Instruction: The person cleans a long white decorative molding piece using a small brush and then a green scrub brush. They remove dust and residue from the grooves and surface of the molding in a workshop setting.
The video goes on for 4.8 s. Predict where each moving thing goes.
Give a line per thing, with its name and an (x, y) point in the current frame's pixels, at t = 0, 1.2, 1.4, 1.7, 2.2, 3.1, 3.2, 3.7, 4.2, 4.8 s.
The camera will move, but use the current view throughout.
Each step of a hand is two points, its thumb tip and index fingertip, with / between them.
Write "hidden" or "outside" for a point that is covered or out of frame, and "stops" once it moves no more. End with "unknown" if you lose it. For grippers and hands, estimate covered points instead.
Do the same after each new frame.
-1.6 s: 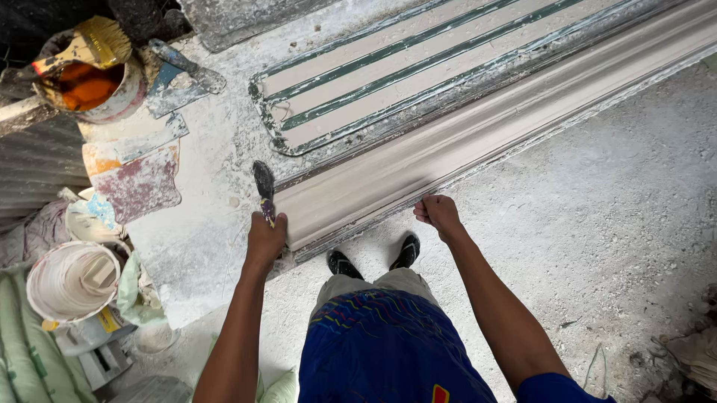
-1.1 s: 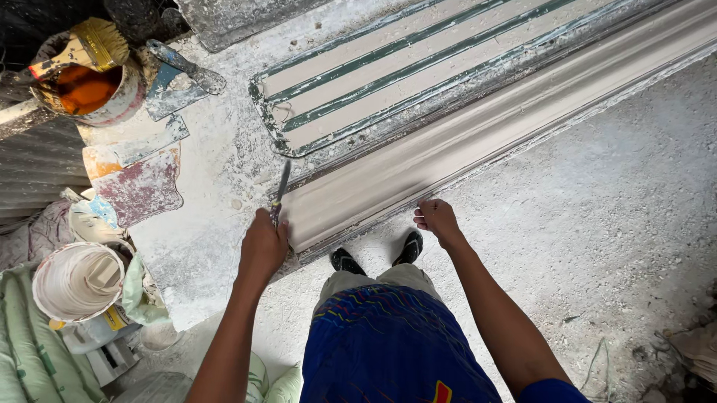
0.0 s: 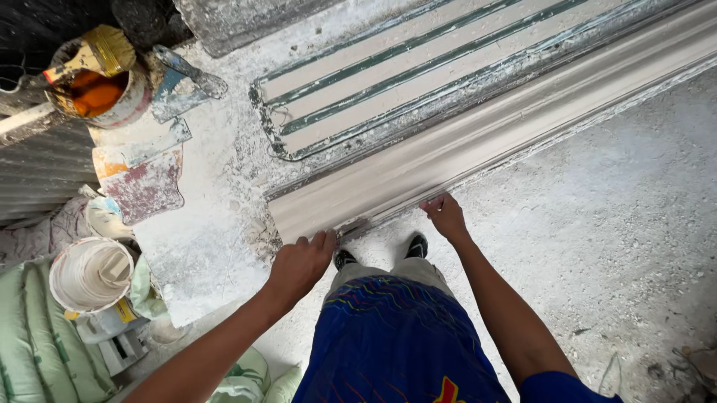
small putty knife with dark blade and purple handle: (339, 236) (337, 240) (346, 238) (352, 234) (360, 226) (331, 249) (346, 240) (366, 227) (381, 218) (254, 222)
left hand: (318, 257)/(326, 237) (311, 264)/(330, 239) (329, 258)/(344, 237) (336, 253)/(348, 229) (337, 251)/(350, 230) (313, 265)/(335, 242) (323, 259)/(345, 237) (353, 244)/(367, 224) (361, 237)/(373, 218) (272, 232)/(260, 240)
right hand: (421, 204)/(434, 208) (419, 206)/(433, 210) (419, 205)/(434, 209) (420, 204)/(433, 208) (415, 205)/(430, 209) (414, 207)/(428, 210) (414, 207)/(428, 211) (413, 206)/(426, 210) (414, 206)/(426, 211) (422, 207)/(420, 207)

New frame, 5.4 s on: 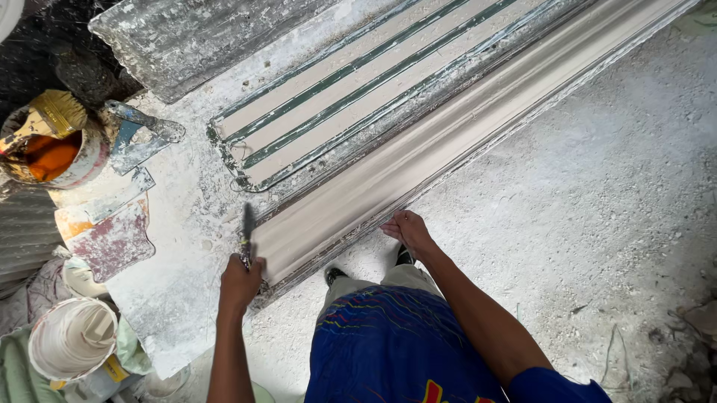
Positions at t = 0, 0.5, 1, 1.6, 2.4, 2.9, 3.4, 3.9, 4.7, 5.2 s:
small putty knife with dark blade and purple handle: (247, 240) (362, 237) (366, 217) (396, 204) (406, 201) (432, 190) (419, 180) (434, 176) (431, 168) (462, 147)
left hand: (262, 260)/(250, 269) (359, 252)/(352, 240) (360, 227)/(351, 227) (388, 208)/(380, 209) (404, 220)/(408, 194) (414, 204)/(419, 190) (414, 186)/(412, 181) (427, 179)/(425, 168) (429, 175)/(434, 164) (452, 160)/(450, 157)
right hand: (397, 212)/(391, 218) (393, 214)/(389, 221) (391, 215)/(386, 222) (386, 226)/(382, 230) (388, 232)/(382, 234) (459, 202)/(454, 204) (461, 160)/(496, 137) (470, 157)/(502, 135) (462, 165)/(491, 144) (458, 167)/(483, 146)

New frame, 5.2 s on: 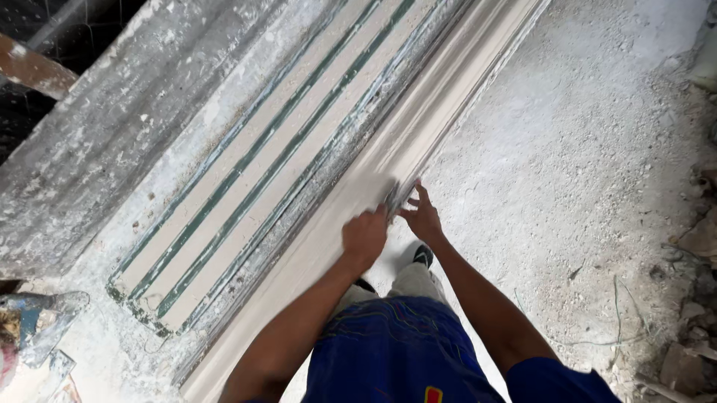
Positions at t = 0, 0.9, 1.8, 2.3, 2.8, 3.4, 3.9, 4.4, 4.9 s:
small putty knife with dark blade and purple handle: (385, 205) (402, 177) (488, 111) (464, 131) (579, 7) (542, 68) (602, 18) (558, 66) outside
left hand: (377, 223)/(376, 217) (386, 198)/(397, 173) (485, 122)/(479, 121) (464, 134)/(454, 135) (587, 14)/(567, 25) (532, 81)/(539, 62) (591, 33)/(585, 35) (549, 80)/(557, 57) outside
right hand: (395, 215)/(418, 184) (506, 124)/(512, 108) (490, 125)/(495, 105) (558, 116)/(551, 110) (595, 27)/(611, 7) (584, 33)/(612, 7) (586, 42)/(593, 16) (597, 38)/(601, 25) (605, 44)/(586, 38)

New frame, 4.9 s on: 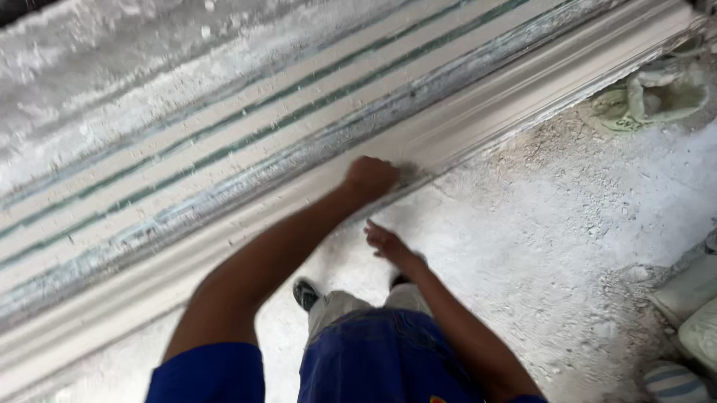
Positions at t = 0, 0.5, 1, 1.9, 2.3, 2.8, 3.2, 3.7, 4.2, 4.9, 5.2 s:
small putty knife with dark blade and purple handle: (398, 174) (293, 234) (266, 264) (422, 196) (374, 222) (444, 148) (333, 220) (364, 216) (437, 172) (508, 163) (458, 181)
left hand: (391, 187)/(386, 187) (291, 239)/(286, 232) (242, 284)/(268, 262) (413, 208)/(409, 205) (362, 237)/(372, 219) (437, 157)/(427, 157) (329, 229)/(324, 218) (362, 225)/(361, 211) (423, 179)/(418, 182) (479, 180)/(479, 179) (446, 193)/(444, 189)
right hand: (368, 238)/(370, 219) (440, 181)/(474, 165) (444, 179)/(481, 159) (451, 180)/(482, 163) (467, 179)/(486, 160) (454, 191)/(458, 167) (497, 158)/(522, 132) (493, 160)/(525, 134) (492, 162)/(528, 135) (506, 163)/(548, 136) (514, 161)/(544, 140)

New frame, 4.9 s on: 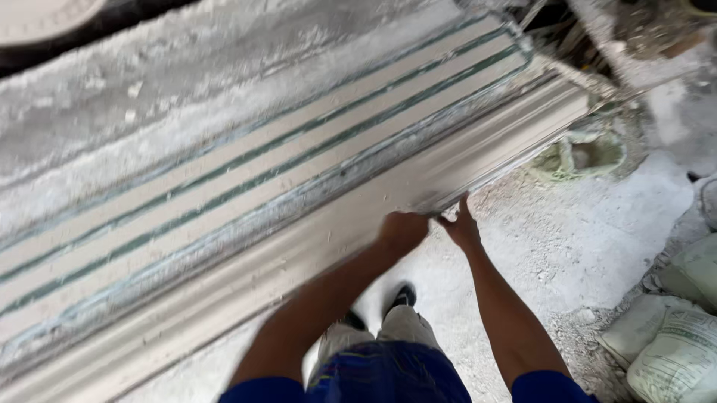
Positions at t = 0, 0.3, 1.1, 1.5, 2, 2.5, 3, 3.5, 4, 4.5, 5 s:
small putty knife with dark blade and purple handle: (428, 216) (385, 234) (400, 217) (401, 232) (353, 261) (462, 193) (469, 197) (414, 230) (466, 202) (463, 195) (434, 219)
left hand: (404, 233)/(404, 231) (373, 247)/(372, 243) (394, 226)/(397, 224) (390, 243)/(383, 229) (340, 274)/(346, 256) (455, 205)/(454, 204) (461, 204)/(458, 199) (400, 247)/(412, 229) (459, 215)/(460, 201) (459, 206)/(452, 206) (426, 232)/(431, 216)
right hand: (434, 212)/(469, 185) (441, 209)/(466, 188) (485, 197)/(499, 183) (470, 194)/(501, 170) (475, 211)/(475, 205) (479, 217)/(474, 210) (522, 194)/(518, 189) (533, 163)/(527, 160) (535, 163)/(533, 162) (541, 159)/(535, 159) (542, 162)/(537, 160)

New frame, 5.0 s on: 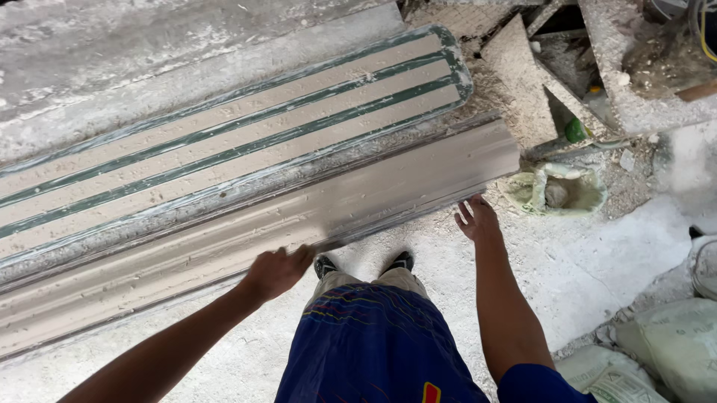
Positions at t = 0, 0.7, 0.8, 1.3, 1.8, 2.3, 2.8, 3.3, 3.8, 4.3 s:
small putty knife with dark blade and purple handle: (317, 249) (364, 237) (398, 219) (379, 224) (393, 217) (423, 212) (464, 193) (466, 198) (476, 191) (488, 196)
left hand: (303, 262)/(314, 246) (351, 252)/(358, 235) (391, 243)/(396, 230) (359, 238)/(376, 222) (368, 234)/(385, 218) (422, 219)/(428, 208) (446, 210)/(445, 205) (448, 208)/(457, 195) (456, 198)/(461, 190) (477, 208)/(484, 196)
right hand: (476, 198)/(472, 194) (473, 198)/(469, 198) (473, 198)/(470, 198) (473, 194)/(469, 194) (474, 195)/(469, 196) (467, 199)/(463, 200) (464, 201)/(458, 198) (467, 204)/(463, 199) (468, 203)/(460, 201) (474, 226)/(471, 223)

